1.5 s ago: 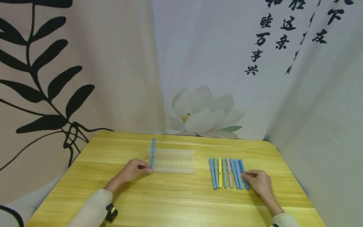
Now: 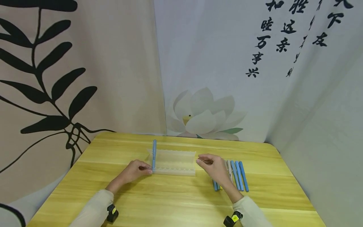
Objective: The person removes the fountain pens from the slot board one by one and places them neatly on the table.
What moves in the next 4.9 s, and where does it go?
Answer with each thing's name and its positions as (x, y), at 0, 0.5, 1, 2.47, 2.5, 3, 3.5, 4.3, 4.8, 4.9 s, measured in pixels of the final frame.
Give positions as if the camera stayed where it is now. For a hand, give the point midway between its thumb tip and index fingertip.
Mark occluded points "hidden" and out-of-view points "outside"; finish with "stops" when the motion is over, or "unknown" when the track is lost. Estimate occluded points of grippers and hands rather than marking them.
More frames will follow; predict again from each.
light blue fountain pen: (154, 156) (154, 156) (154, 156) (154, 155) (154, 155) (156, 150) (163, 147) (181, 147) (197, 148) (200, 149)
right hand: (194, 158) (172, 159) (160, 159) (150, 157) (150, 156) (153, 151) (160, 148) (177, 148) (193, 149) (196, 150)

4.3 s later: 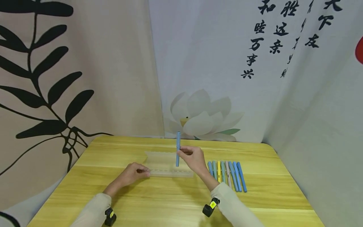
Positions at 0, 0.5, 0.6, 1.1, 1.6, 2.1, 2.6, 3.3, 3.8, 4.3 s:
light blue fountain pen: (178, 149) (194, 150) (198, 150) (213, 153) (228, 156) (240, 160) (246, 166) (248, 174) stops
right hand: (174, 150) (190, 151) (194, 151) (209, 153) (224, 156) (236, 160) (243, 166) (245, 173) stops

